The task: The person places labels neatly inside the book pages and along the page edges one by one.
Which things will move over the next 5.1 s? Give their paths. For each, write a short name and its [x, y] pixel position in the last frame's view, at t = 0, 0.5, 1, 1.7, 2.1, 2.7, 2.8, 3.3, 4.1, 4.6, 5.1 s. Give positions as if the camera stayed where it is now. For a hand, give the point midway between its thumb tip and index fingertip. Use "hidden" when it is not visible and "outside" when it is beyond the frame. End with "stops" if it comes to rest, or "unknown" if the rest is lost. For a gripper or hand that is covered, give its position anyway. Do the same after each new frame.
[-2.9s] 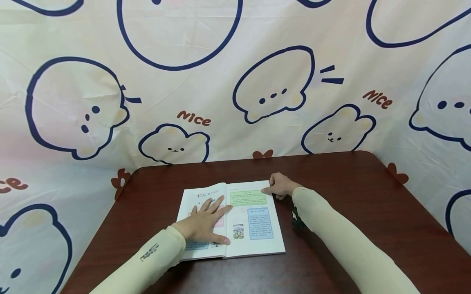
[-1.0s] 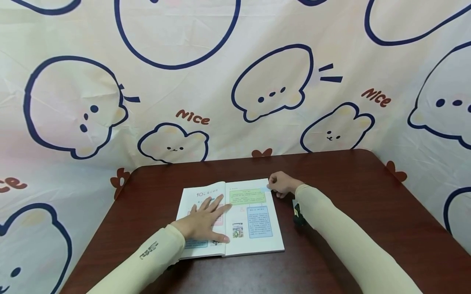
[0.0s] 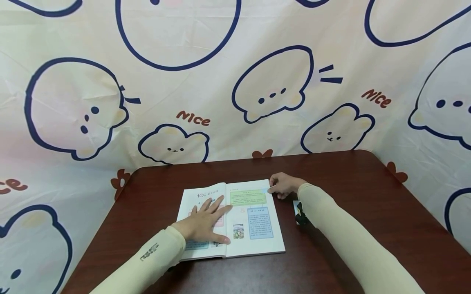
right hand: [265, 189] [263, 190] [261, 188] [264, 191] [269, 191] [275, 187] [276, 186] [280, 184] [283, 188] [288, 195] [292, 202]

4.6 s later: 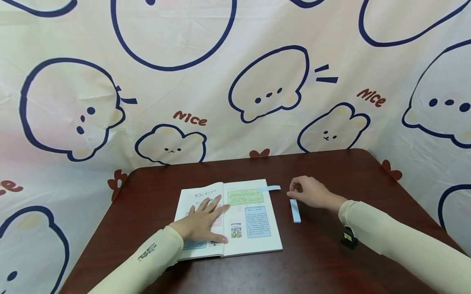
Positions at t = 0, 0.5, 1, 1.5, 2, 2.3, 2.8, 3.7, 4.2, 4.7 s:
light blue sticky label strip: hidden hidden hidden [296, 206] hidden hidden hidden [296, 201] [299, 199] [301, 197]
right hand: [285, 194] [289, 201] [287, 208] [288, 207] [288, 202] [287, 203] [290, 203] [285, 204] stops

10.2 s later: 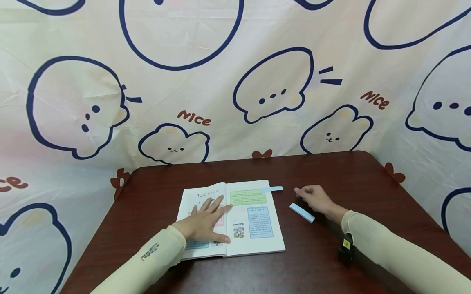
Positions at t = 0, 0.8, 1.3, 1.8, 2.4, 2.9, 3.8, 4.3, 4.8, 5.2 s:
light blue sticky label strip: [301, 191] [304, 195] [305, 192] [307, 194] [307, 192] [301, 192] [300, 195] [295, 197] [290, 204] [287, 206]
right hand: [292, 193] [294, 193] [296, 191] [297, 188] [298, 188] [295, 191] [296, 200] [292, 200] [287, 206] [284, 209]

